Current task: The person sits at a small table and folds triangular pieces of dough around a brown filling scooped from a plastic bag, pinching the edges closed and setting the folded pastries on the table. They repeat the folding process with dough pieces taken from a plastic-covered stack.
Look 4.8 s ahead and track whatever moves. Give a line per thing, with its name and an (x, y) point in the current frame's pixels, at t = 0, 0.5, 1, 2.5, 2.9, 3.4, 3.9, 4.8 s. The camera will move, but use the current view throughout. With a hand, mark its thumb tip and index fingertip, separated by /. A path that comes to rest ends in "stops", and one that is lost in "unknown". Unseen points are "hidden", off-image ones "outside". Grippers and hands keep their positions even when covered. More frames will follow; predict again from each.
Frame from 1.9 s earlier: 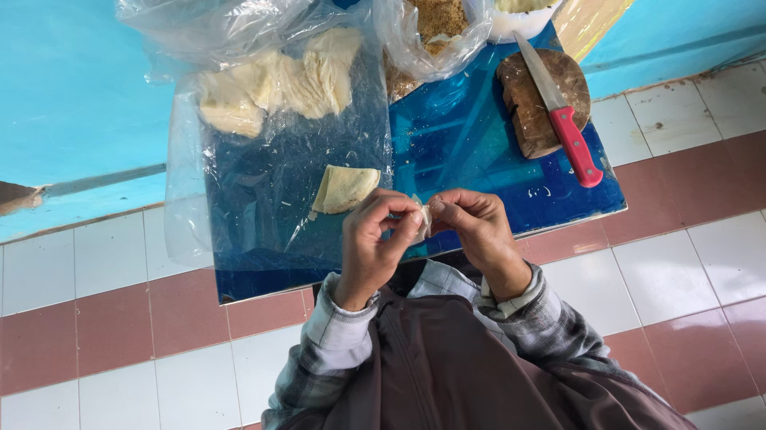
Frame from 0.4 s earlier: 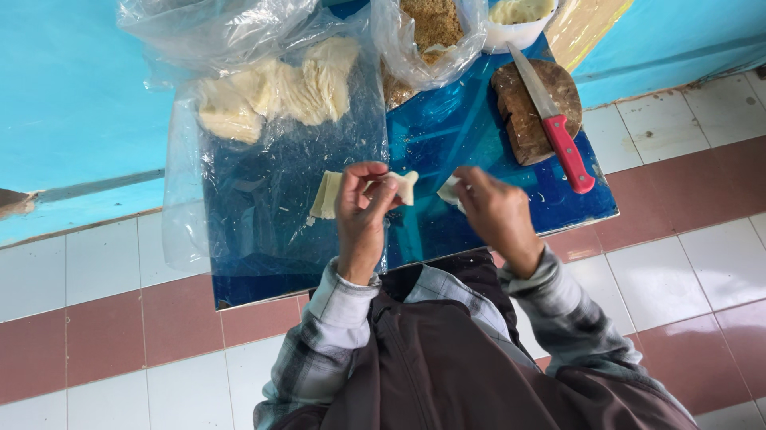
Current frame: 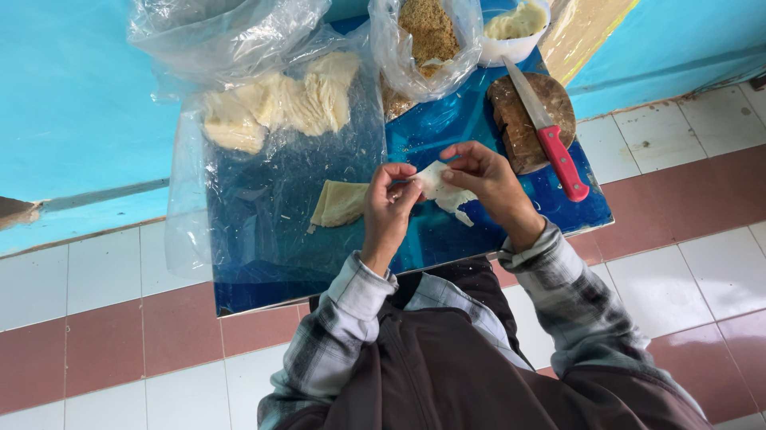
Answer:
thin triangular dough wrapper: (432, 179) (419, 172) stops
left hand: (421, 179)/(414, 169) (414, 189)/(404, 166) (437, 222)/(451, 210) (441, 222)/(451, 213) (441, 222)/(458, 210) (441, 223)/(457, 211) (446, 226)/(468, 211) (446, 224)/(453, 205)
right hand: (445, 174)/(442, 156) (424, 165)/(422, 150) (469, 228)/(473, 212) (488, 214)/(474, 200) (488, 206)/(482, 196) (525, 43)/(516, 16) (510, 50)/(499, 35) (501, 182)/(476, 179)

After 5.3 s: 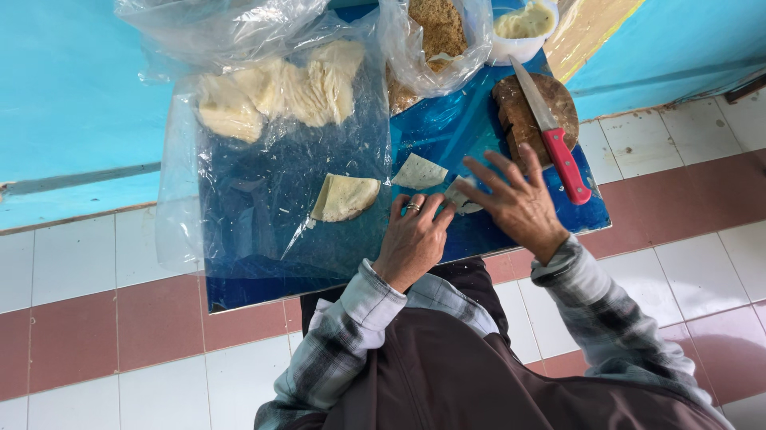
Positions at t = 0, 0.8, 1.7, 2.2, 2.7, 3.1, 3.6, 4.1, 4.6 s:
small white plastic spoon: (445, 57) (445, 57) (463, 32) (459, 38) (481, 169) (473, 189) (470, 190) (473, 185) (466, 33)
left hand: (444, 223)/(453, 205) (441, 226)/(450, 207) (433, 211)/(434, 201) (440, 200)/(431, 198) stops
right hand: (484, 197)/(459, 183) (498, 47)/(490, 34) (486, 33)/(480, 25) (483, 36)/(477, 30) (514, 168)/(504, 159) (506, 204)/(489, 184) (503, 204)/(483, 190) (510, 203)/(489, 189) (486, 55)/(481, 41)

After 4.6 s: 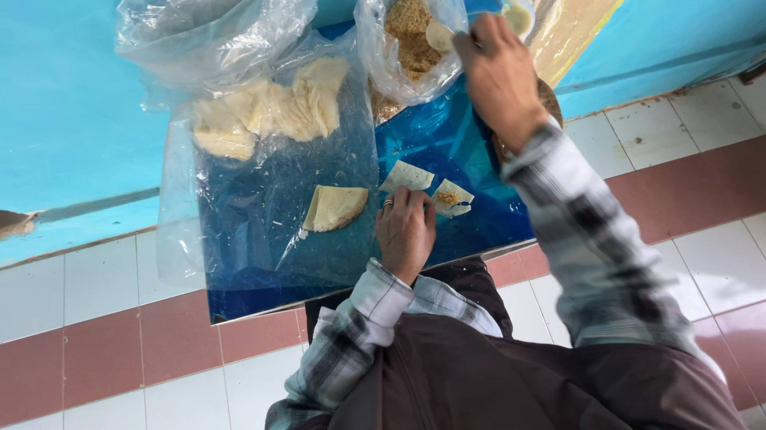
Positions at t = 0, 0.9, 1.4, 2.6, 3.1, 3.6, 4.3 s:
small white plastic spoon: (448, 39) (424, 64) stops
left hand: (433, 208)/(426, 206) (438, 200)/(433, 199) (444, 205)/(443, 187) (442, 192)/(443, 183) (444, 202)/(439, 192) (442, 189)/(437, 188) (442, 186)/(441, 183)
right hand: (470, 59)/(464, 46) (473, 198)/(477, 194) (460, 208)/(460, 190) (454, 199)/(450, 187) (448, 190)/(450, 184) (451, 200)/(451, 190) (451, 193)/(455, 185)

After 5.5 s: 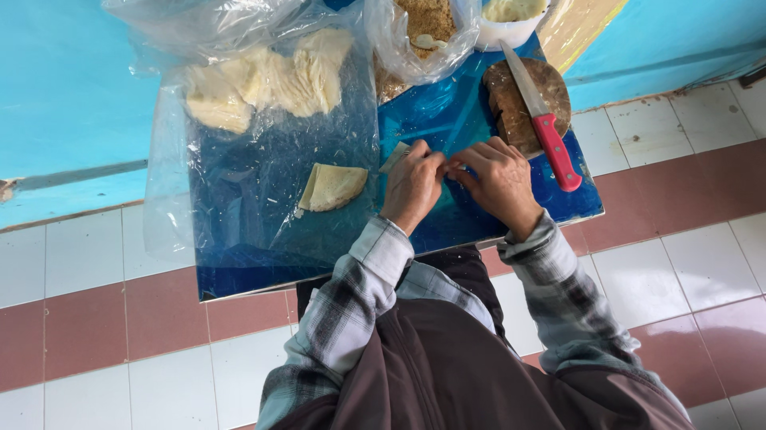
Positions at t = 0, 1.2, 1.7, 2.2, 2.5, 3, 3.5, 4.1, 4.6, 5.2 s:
thin triangular dough wrapper: (443, 170) (434, 193) (362, 157) hidden hidden hidden hidden hidden hidden hidden
thin triangular dough wrapper: (395, 156) (395, 156) (395, 156) (395, 156) (412, 160) (423, 169) (429, 185) stops
left hand: (441, 167)/(438, 168) (440, 203)/(437, 187) (359, 166)/(361, 149) outside (402, 176)/(407, 169) (413, 179)/(415, 175) (423, 222)/(414, 199) (433, 234)/(424, 212) (432, 225)/(422, 200) (431, 225)/(423, 202)
right hand: (454, 169)/(456, 162) (450, 194)/(448, 177) (455, 191)/(453, 172) (456, 197)/(452, 182) (430, 178)/(431, 165) (442, 170)/(444, 170) (527, 44)/(529, 18) (539, 35)/(525, 17) (452, 183)/(424, 167) (453, 187)/(427, 171)

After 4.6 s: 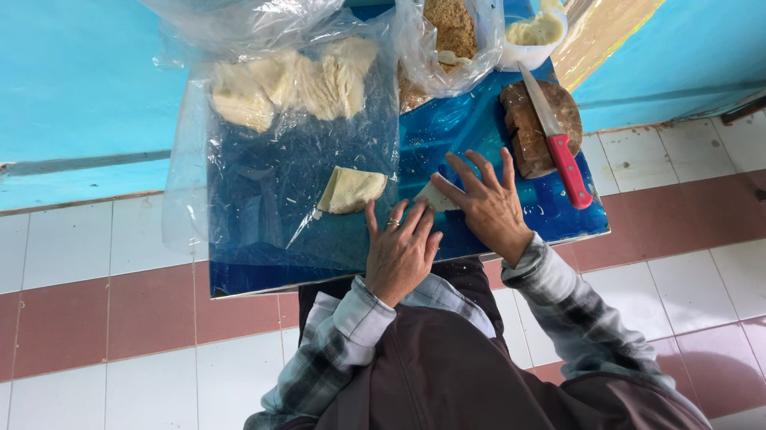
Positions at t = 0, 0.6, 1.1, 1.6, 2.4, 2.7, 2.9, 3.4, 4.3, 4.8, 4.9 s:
small white plastic spoon: (454, 59) (454, 59) (454, 59) (455, 61) (466, 33) (470, 36) (473, 32) (469, 145) (451, 192) stops
left hand: (439, 234)/(430, 210) (438, 235)/(431, 211) (437, 234)/(430, 211) (440, 238)/(433, 214) (427, 232)/(427, 214) (420, 217)/(424, 202) (416, 209)/(413, 194) (417, 198)/(411, 198) (412, 199)/(409, 190) stops
right hand: (459, 195)/(434, 178) (461, 199)/(436, 182) (493, 160)/(479, 154) (456, 52)/(472, 47) (477, 30)/(483, 32) (486, 32)/(488, 39) (490, 32)/(490, 37) (489, 146)/(486, 149) (463, 198)/(467, 189) stops

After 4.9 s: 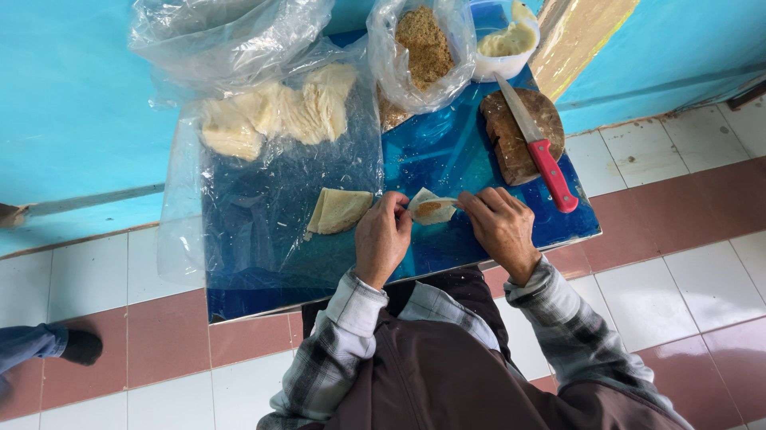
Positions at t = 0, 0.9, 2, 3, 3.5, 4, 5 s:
small white plastic spoon: (442, 202) (451, 197) (426, 77) stops
left hand: (410, 213)/(403, 203) (412, 213)/(404, 202) (421, 211)/(420, 203) (424, 214)/(423, 203) (425, 226)/(425, 210) (425, 221)/(423, 211) (421, 204)/(418, 201)
right hand: (459, 205)/(460, 197) (469, 196)/(469, 194) (456, 211)/(466, 205) (441, 213)/(444, 199) (438, 225)/(434, 206) (436, 215)/(432, 207) (426, 199)/(429, 192)

